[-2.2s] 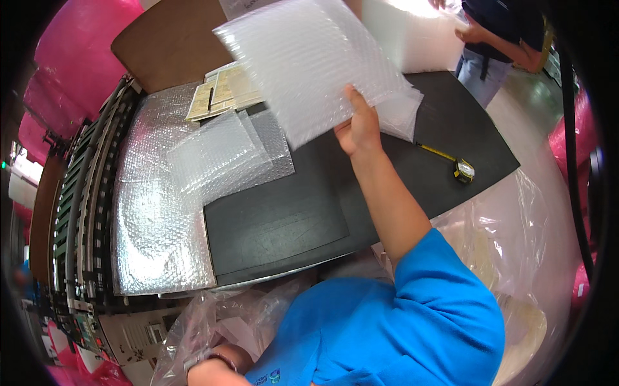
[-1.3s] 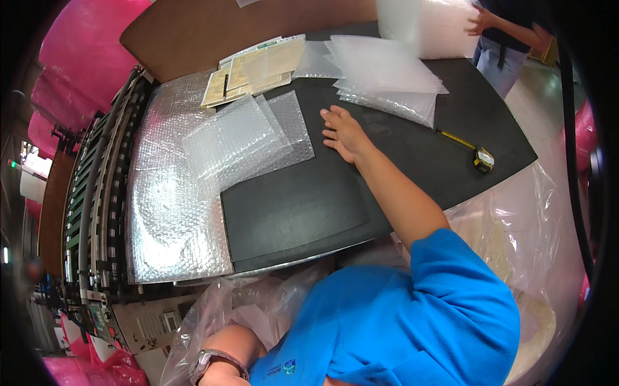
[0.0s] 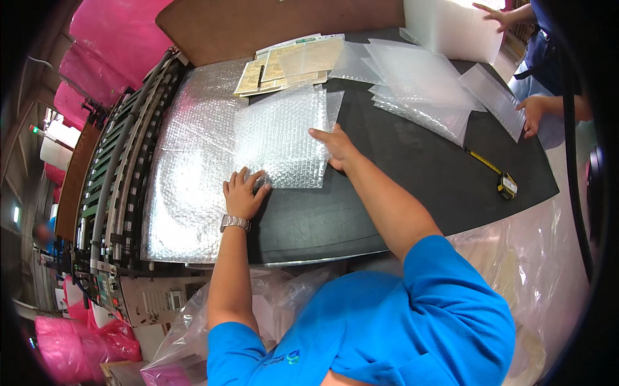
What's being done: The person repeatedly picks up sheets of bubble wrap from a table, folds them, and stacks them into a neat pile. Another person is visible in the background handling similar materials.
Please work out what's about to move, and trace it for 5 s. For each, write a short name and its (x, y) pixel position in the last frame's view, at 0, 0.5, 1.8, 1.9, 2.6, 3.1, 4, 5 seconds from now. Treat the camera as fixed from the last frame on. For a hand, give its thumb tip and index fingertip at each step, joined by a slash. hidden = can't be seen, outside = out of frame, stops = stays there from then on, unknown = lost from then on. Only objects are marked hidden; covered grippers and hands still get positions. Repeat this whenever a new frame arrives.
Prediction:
stack of bubble wrap sheets: (282, 138) (256, 147) (271, 161) (271, 161) (275, 160) (270, 162) (276, 134) (163, 259)
bubble wrap sheet bundle: hidden hidden hidden hidden hidden hidden (287, 196) (313, 222)
left hand: (267, 186)/(258, 172) (232, 196)/(169, 155) (260, 215)/(251, 206) (260, 215)/(251, 206) (257, 215)/(237, 203) (249, 216)/(225, 205) (258, 229)/(245, 210) (276, 203)/(259, 193)
right hand: (311, 128)/(315, 122) (336, 137)/(300, 91) (339, 131)/(331, 109) (341, 129)/(331, 107) (325, 128)/(327, 90) (358, 102)/(343, 104) (361, 104)/(353, 88) (198, 286)/(167, 273)

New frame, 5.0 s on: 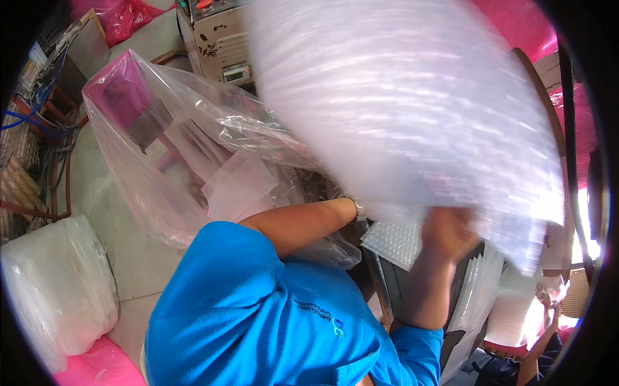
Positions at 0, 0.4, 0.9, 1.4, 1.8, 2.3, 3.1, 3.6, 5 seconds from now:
stack of bubble wrap sheets: (406, 111) (220, 130) (274, 183) (274, 183) (274, 183) (274, 183) (274, 183) (274, 183) hidden
bubble wrap sheet bundle: (395, 239) (445, 219) (466, 228) (512, 284) (504, 288) (504, 295) stops
left hand: (407, 201)/(409, 179) (411, 209)/(415, 187) (410, 202)/(412, 183) (354, 245)/(355, 229) (281, 254)/(275, 242) (319, 277)/(335, 260) (228, 215)/(230, 205) (280, 229)/(291, 214) (380, 164)/(381, 161)
right hand: (449, 214)/(474, 184) (279, 168)/(282, 126) (465, 252)/(478, 248) (492, 305)/(495, 302) (492, 270)/(499, 269) (477, 229)/(469, 230) (457, 226)/(468, 232) (457, 228)/(467, 230) (463, 229)/(461, 224)

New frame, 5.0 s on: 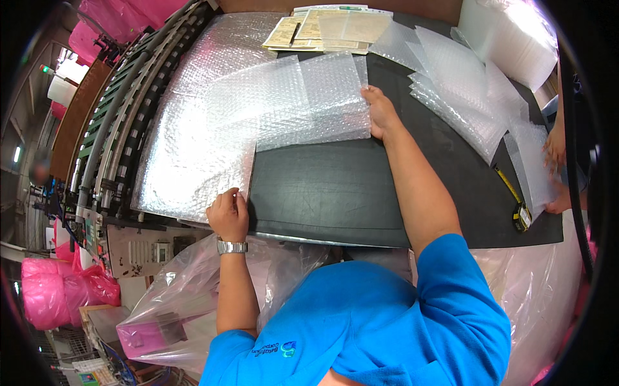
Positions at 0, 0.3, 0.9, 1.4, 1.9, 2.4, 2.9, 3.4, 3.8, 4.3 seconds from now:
stack of bubble wrap sheets: (300, 101) (298, 101) (291, 103) (290, 99) (304, 86) (321, 112) (281, 123) (292, 115) (219, 97) (230, 102)
left hand: (237, 194)/(237, 190) (237, 194)/(237, 191) (228, 188)/(222, 182) (239, 118)/(217, 107) (265, 120)/(221, 99) (285, 158)/(266, 136) (266, 172)/(238, 139) (277, 170)/(252, 156) (223, 163)/(202, 169) (225, 171)/(197, 168)
right hand: (361, 89)/(358, 88) (362, 91)/(357, 86) (361, 91)/(355, 85) (361, 99)/(357, 88) (364, 113)/(374, 71) (382, 141)/(383, 103) (358, 113)/(340, 28) (348, 132)/(364, 91) (350, 147)/(358, 111) (350, 149)/(354, 116)

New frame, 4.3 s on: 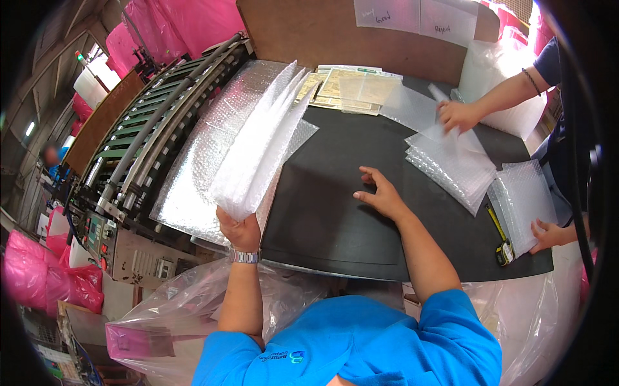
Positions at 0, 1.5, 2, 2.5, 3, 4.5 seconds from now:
stack of bubble wrap sheets: (261, 143) (238, 137) (246, 161) (293, 159) (324, 184) (455, 131)
left hand: (250, 201)/(226, 194) (243, 199)/(217, 192) (229, 192)/(244, 181) (291, 214)/(277, 199) (254, 188)/(249, 180) (283, 226)/(276, 235)
right hand: (356, 197)/(363, 169) (386, 170)/(393, 156) (379, 169)/(381, 157) (341, 183)/(339, 167) (372, 201)/(374, 175) (432, 141)/(434, 149)

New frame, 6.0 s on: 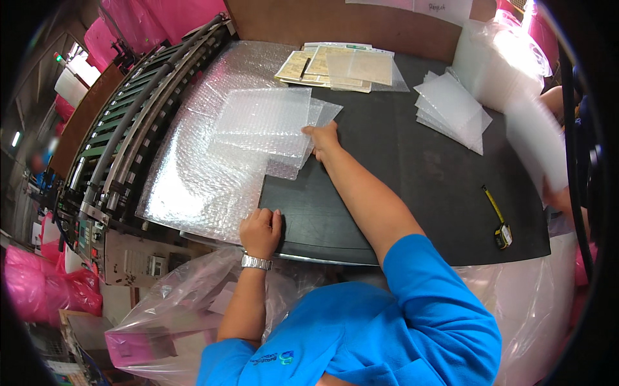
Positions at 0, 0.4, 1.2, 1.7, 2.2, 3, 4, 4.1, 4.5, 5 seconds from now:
stack of bubble wrap sheets: (273, 127) (288, 130) (291, 133) (291, 133) (290, 133) (282, 131) stops
right hand: (302, 128)/(322, 123) (324, 131)/(354, 115) (328, 132)/(345, 119) (330, 131)/(341, 119) (330, 131)/(341, 118) (328, 131)/(341, 118) (350, 113)/(340, 114) stops

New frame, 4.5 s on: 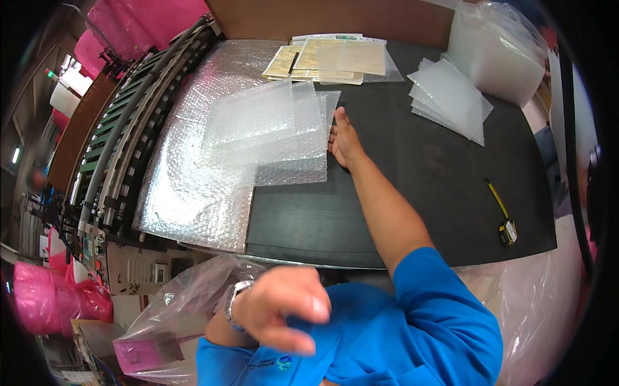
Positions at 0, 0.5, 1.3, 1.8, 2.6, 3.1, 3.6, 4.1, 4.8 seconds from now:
stack of bubble wrap sheets: (271, 131) (271, 131) (262, 130) (274, 129) (274, 132) (275, 133) (287, 127) (262, 133) (303, 140)
left hand: (305, 352)/(317, 313) (299, 228)/(298, 225) (226, 145)/(210, 131) (249, 157)/(240, 144) (212, 147)/(211, 143) (221, 147)/(217, 143) (217, 147)/(211, 143) (241, 147)/(222, 132) (236, 155)/(215, 142)
right hand: (341, 108)/(329, 112) (337, 109)/(327, 113) (327, 117)/(328, 118) (314, 131)/(334, 117) (321, 133)/(340, 118) (330, 131)/(347, 114) (329, 130)/(348, 113) (330, 132)/(346, 115) (349, 150)/(369, 113)

